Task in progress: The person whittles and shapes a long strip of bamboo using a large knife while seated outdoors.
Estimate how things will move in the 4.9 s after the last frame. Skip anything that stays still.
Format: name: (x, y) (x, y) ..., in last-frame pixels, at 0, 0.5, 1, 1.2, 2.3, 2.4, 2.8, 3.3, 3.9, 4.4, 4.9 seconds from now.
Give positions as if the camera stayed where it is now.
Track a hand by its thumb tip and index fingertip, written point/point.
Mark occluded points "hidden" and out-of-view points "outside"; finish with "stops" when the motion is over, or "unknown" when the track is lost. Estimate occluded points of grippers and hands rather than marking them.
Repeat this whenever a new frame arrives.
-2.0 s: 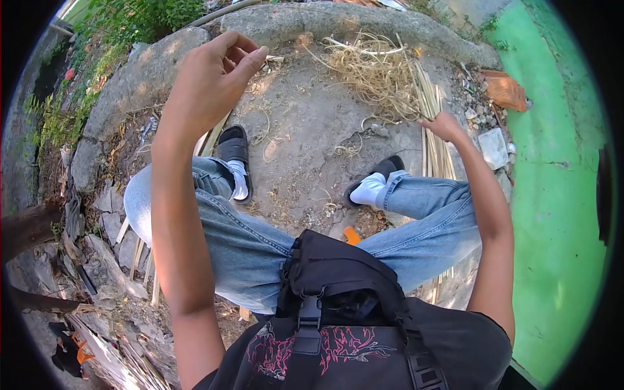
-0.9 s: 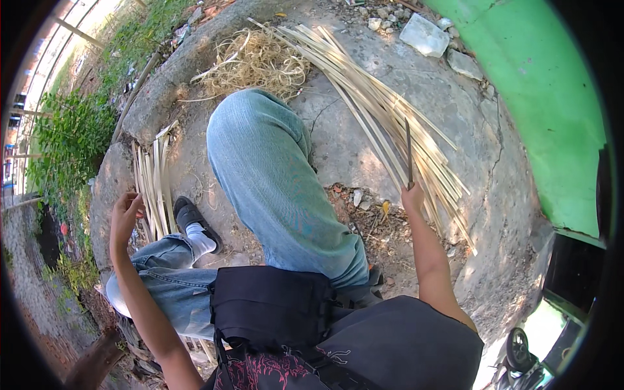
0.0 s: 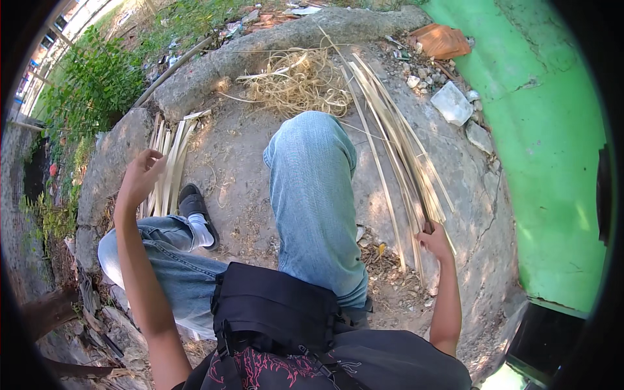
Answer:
large knife: (421, 200) (531, 161) (493, 30) outside (246, 91) (258, 109) (244, 186) (241, 151) (221, 149) (198, 148) (133, 193)
long bamboo strip: (398, 166) (455, 146) (360, 29) (192, 50) (64, 177) (69, 187) (72, 213) (72, 213) (67, 216) (81, 196) (98, 198)
left hand: (163, 156)/(159, 158) (164, 150)/(160, 151) (146, 130)/(146, 130) (139, 129)/(133, 119) (70, 172)/(87, 159) (66, 178)/(85, 166) (36, 255)/(54, 221) (49, 227)/(66, 204) unknown
right hand: (418, 233)/(425, 230) (530, 249)/(538, 236) (521, 156)/(512, 136) (330, 21)/(337, 41) (254, 130)/(279, 147) (262, 144)/(281, 159) (248, 198)/(271, 204) (249, 162)/(278, 177) (228, 159)/(253, 180) (222, 167)/(237, 195) (182, 204)/(206, 224)

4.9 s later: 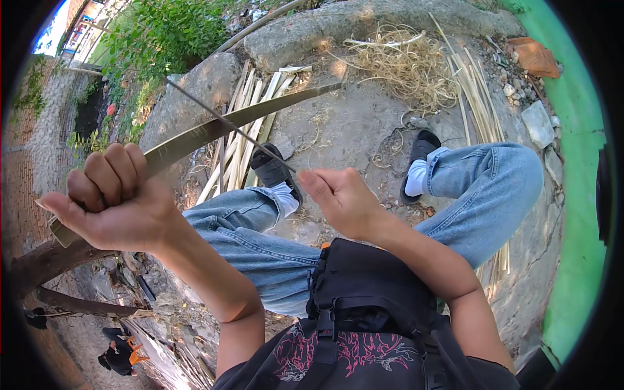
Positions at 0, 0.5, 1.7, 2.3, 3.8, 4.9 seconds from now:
large knife: (244, 135) (329, 114) (257, 143) (338, 132) (253, 110) (330, 128)
long bamboo strip: (210, 132) (220, 125) (217, 137) (218, 142) (189, 132) (206, 140)
left hand: (48, 193)/(97, 206) (52, 186)/(99, 206) (44, 203)/(70, 222) (54, 204)/(76, 219) (42, 231)/(62, 191) (44, 246)/(69, 216)
right hand: (313, 161)/(328, 188) (335, 143)/(342, 171) (319, 154)/(331, 173) (342, 142)/(348, 165) (288, 129)/(314, 162) (332, 139)/(343, 167)

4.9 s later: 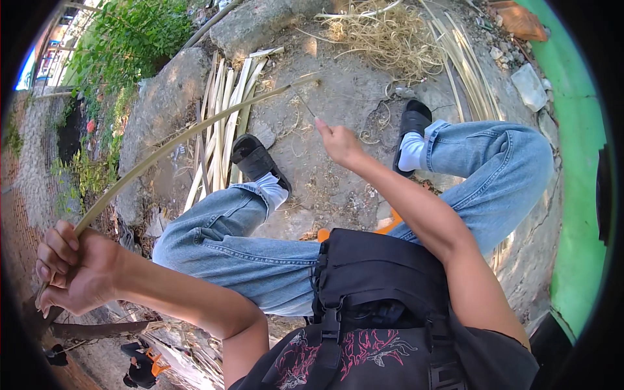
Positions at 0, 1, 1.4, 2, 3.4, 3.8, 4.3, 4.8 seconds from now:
large knife: (306, 105) (280, 87) (309, 84) (239, 109) (158, 174) (189, 133) (276, 99) (265, 103)
long bamboo strip: (168, 147) (173, 132) (165, 132) (163, 148) (170, 139) stops
left hand: (40, 305)/(51, 270) (34, 290)/(43, 263) (27, 294)/(38, 246) (33, 297)/(59, 257) unknown
right hand: (309, 118)/(326, 147) (311, 104)/(322, 123) (318, 90)/(330, 113) (267, 132)/(289, 159) (231, 170)/(262, 185) (243, 154)/(272, 167) (292, 142)/(298, 143) (294, 145)/(297, 142)

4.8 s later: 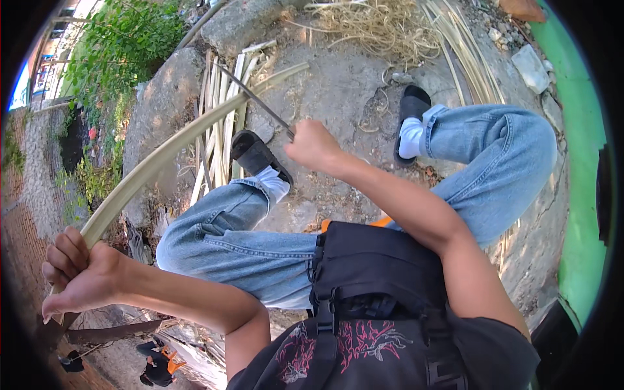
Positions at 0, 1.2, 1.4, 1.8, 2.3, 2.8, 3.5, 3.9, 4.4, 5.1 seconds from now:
large knife: (261, 103) (261, 100) (192, 135) (193, 130) (274, 104) (290, 90) (214, 116) (224, 110) (234, 109) (310, 89)
right hand: (292, 143)/(296, 140) (295, 136)/(296, 133) (270, 152)/(272, 146) (265, 152)/(269, 146) (291, 134)/(294, 131) (311, 124)/(313, 121) (274, 143)/(279, 138) (274, 146)/(280, 143) (280, 142)/(284, 138) (319, 124)/(322, 123)

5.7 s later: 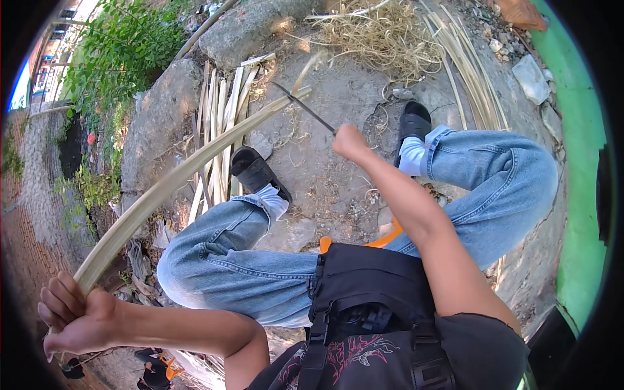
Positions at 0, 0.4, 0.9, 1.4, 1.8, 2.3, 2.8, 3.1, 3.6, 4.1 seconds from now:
large knife: (309, 110) (197, 149) (201, 152) (204, 143) (258, 117) (307, 106) (315, 107) (316, 105) (284, 102) (216, 133)
long bamboo strip: (173, 180) (173, 183) (174, 181) (176, 179) (184, 175) (188, 171) (193, 172) (195, 170) (190, 171) (178, 181)
right hand: (326, 141)/(328, 140) (273, 161)/(273, 156) (277, 158)/(278, 153) (274, 153)/(275, 148) (302, 142)/(303, 139) (326, 135)/(327, 133) (331, 133)/(331, 131) (340, 132)/(340, 132) (312, 134)/(317, 134) (273, 163)/(278, 159)

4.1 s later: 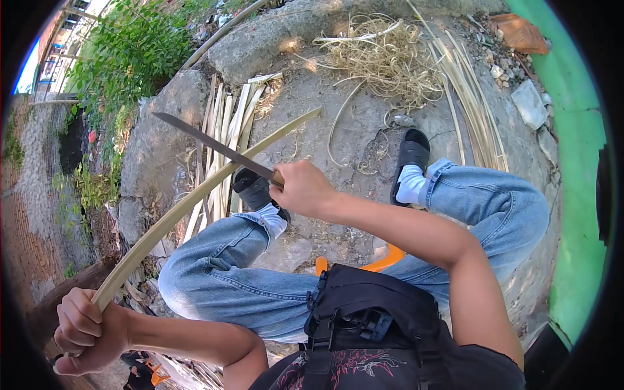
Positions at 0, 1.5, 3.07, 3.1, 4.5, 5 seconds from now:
large knife: (226, 151) (330, 122) (281, 148) (251, 142) (330, 121) (319, 154)
long bamboo strip: (190, 200) (197, 191) (184, 196) (181, 197) (116, 260) (102, 295)
left hand: (63, 362)/(84, 342) (46, 324)/(73, 333) unknown
right hand: (280, 185)/(285, 182) (339, 152)/(342, 152) (298, 178)/(300, 177) (292, 182)/(294, 181) (350, 143)/(361, 137) (338, 179)/(369, 189)

